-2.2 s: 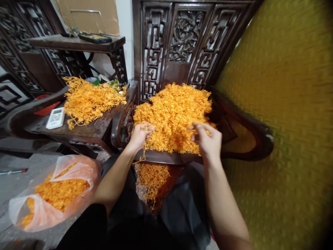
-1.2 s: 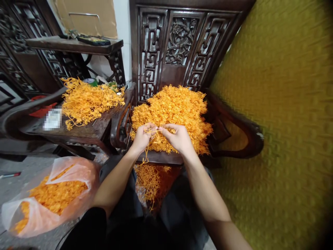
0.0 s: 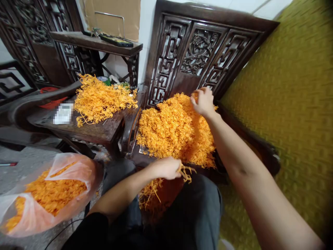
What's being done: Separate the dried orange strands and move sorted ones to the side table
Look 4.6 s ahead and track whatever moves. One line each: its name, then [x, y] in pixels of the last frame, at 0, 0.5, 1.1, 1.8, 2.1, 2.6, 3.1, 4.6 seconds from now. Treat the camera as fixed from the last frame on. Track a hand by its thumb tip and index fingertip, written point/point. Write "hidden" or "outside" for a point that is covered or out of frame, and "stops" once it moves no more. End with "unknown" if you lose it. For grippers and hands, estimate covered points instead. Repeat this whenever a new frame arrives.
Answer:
branched orange sprig: hidden hidden hidden hidden [122, 100] [122, 94] [118, 56] [201, 156]
left hand: [180, 177]/[179, 170] [176, 197]/[183, 193] [178, 186]/[178, 178] [118, 110]/[121, 105] [113, 109]/[109, 94] [112, 108]/[104, 93] [105, 105]/[99, 100] [213, 132]/[203, 138]

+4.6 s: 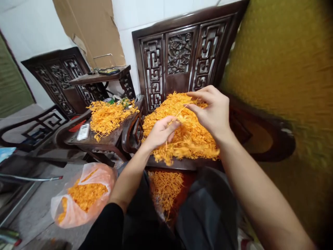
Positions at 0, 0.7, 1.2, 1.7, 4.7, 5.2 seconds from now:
branched orange sprig: [180, 142] [149, 166] [168, 145] [150, 156] [148, 142] [154, 145]
left hand: [181, 120]/[180, 128] [168, 132]/[167, 142] [160, 129]/[161, 134] [160, 135]/[158, 141] [154, 127]/[156, 133] [158, 129]/[152, 132]
right hand: [187, 104]/[181, 95] [171, 113]/[173, 116] [175, 123]/[174, 109] [219, 108]/[209, 117] [188, 84]/[184, 93] [155, 127]/[157, 129]

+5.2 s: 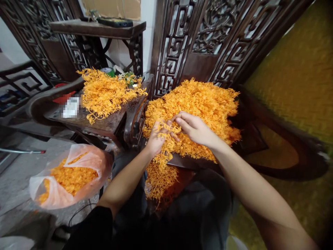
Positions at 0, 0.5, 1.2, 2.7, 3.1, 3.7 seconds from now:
branched orange sprig: [165, 142] [172, 150] [190, 168] [232, 181] [214, 188] [187, 163]
left hand: [174, 124]/[163, 124] [188, 140]/[171, 134] [179, 166]/[179, 158] [231, 150]/[226, 137] [205, 186]/[203, 180] [179, 165]/[172, 163]
right hand: [173, 121]/[174, 124] [212, 76]/[205, 83] [187, 143]/[185, 143] [239, 146]/[222, 148] unknown

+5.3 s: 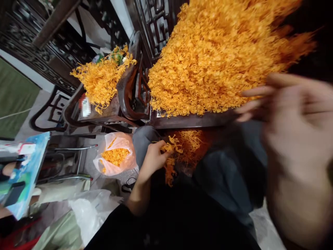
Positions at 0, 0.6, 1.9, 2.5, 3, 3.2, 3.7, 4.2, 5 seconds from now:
branched orange sprig: [171, 154] [177, 159] [190, 155] [183, 154] [186, 151] [190, 150] [178, 149] [182, 148] [180, 150]
handful of orange tufts: hidden hidden hidden hidden hidden [212, 141] [277, 111] [198, 138] [213, 131]
left hand: [172, 147]/[167, 150] [180, 141]/[172, 143] [188, 144]/[181, 146] [181, 142]/[175, 146] [179, 130]/[173, 135] [180, 130]/[174, 131] [177, 140]/[163, 140] [178, 146]/[163, 146] [171, 150]/[155, 152]
right hand: [248, 103]/[232, 88] [231, 100]/[220, 95] [197, 135]/[187, 121] [203, 135]/[194, 131] unknown

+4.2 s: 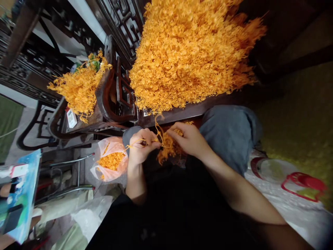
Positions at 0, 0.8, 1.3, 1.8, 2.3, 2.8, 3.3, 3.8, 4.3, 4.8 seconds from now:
branched orange sprig: [164, 144] [161, 146] [174, 141] [172, 143] [169, 158] [168, 138] [163, 134] [164, 136] [169, 133] [158, 128]
handful of orange tufts: [178, 132] [188, 124] [195, 117] [182, 128] [221, 105] [195, 121] [188, 130] [181, 134] [187, 126] [214, 116]
left hand: [158, 143]/[145, 145] [151, 148]/[137, 153] [149, 162]/[148, 151] [176, 137]/[170, 136] [172, 139]/[166, 147] [165, 128]/[163, 132] [160, 120]/[159, 127] [163, 119]/[162, 126] [176, 136]/[171, 137] [161, 129]/[160, 137]
right hand: [172, 126]/[172, 129] [163, 135]/[163, 133] [188, 112]/[186, 121] [169, 126]/[168, 126] [204, 99]/[196, 108] [180, 116]/[179, 124] [173, 128]/[175, 133] [169, 134]/[164, 114] [171, 124]/[173, 126] [193, 115]/[193, 112]

